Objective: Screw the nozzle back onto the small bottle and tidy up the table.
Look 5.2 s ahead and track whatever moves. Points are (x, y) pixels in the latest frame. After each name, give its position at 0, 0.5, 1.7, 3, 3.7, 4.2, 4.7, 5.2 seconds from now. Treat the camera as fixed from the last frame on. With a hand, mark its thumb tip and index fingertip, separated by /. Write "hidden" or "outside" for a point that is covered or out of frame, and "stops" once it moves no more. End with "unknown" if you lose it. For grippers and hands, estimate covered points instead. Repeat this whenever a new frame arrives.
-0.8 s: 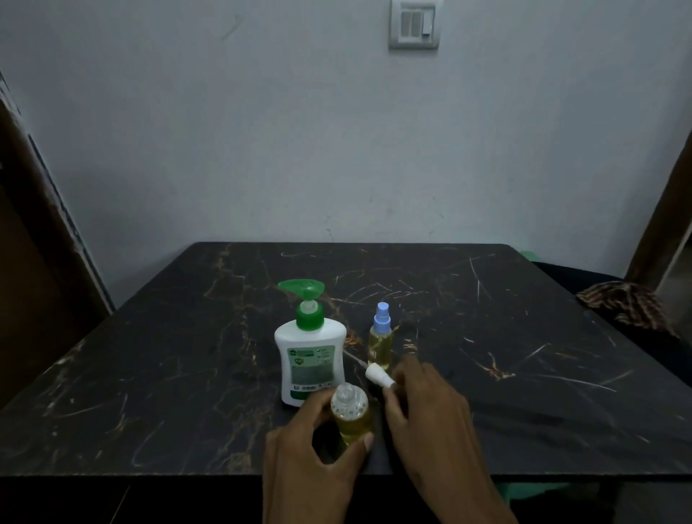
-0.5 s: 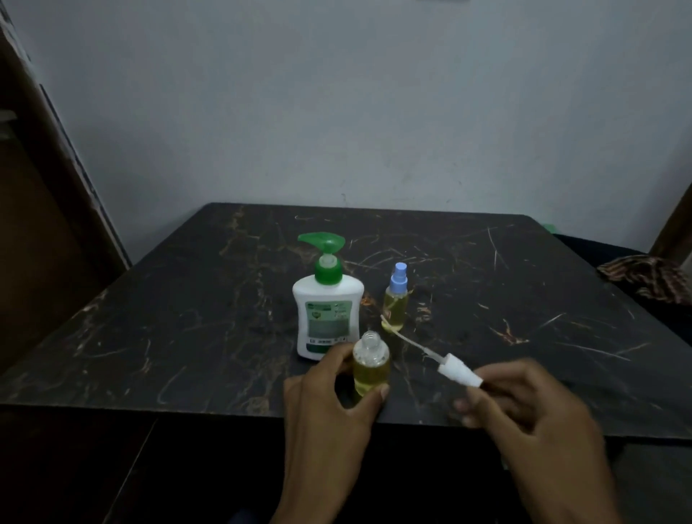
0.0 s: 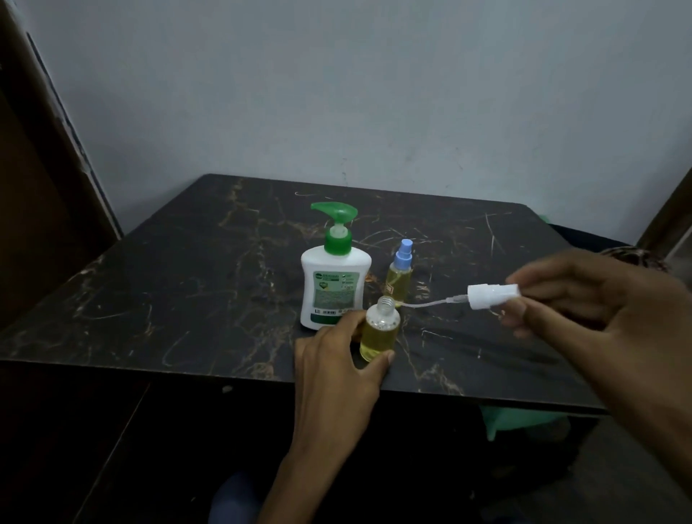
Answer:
white spray nozzle with tube: (484, 296) (457, 259) (384, 296) (387, 296) (386, 294) (388, 294) (378, 263) (389, 241)
small clear bottle of yellow liquid: (379, 331) (378, 332) (378, 334) (378, 332) (379, 333) (379, 330) (371, 297) (383, 270)
small spray bottle with blue nozzle: (399, 276) (399, 276) (399, 276) (399, 276) (399, 276) (399, 276) (398, 276) (405, 260)
white soap dispenser with green pump: (334, 280) (334, 280) (334, 280) (334, 280) (334, 280) (334, 280) (322, 263) (316, 253)
left hand: (395, 350)/(376, 313) (393, 351)/(376, 318) (394, 347)/(380, 317) (393, 345)/(379, 316) (393, 346)/(379, 315) (396, 345)/(381, 318) (383, 311)/(370, 288) (390, 286)/(380, 268)
right hand: (507, 305)/(512, 285) (484, 260)/(483, 237) (383, 279)/(392, 280) (381, 298)/(381, 286) (368, 299)/(388, 284) (390, 298)/(403, 284) (397, 294)/(404, 266) (400, 279)/(404, 259)

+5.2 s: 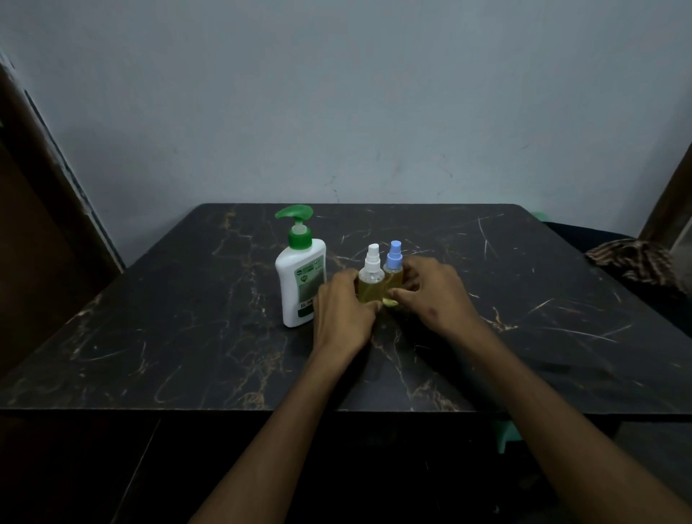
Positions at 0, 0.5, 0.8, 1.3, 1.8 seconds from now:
white spray nozzle with tube: (373, 257) (373, 244) stops
left hand: (380, 302)/(368, 285) (376, 286)/(366, 265) (371, 286)/(373, 266) (386, 307)/(367, 263) (325, 301)/(287, 262)
right hand: (389, 293)/(392, 273) (393, 282)/(388, 261) (392, 280)/(386, 262) (417, 291)/(420, 245) (400, 331)/(398, 301)

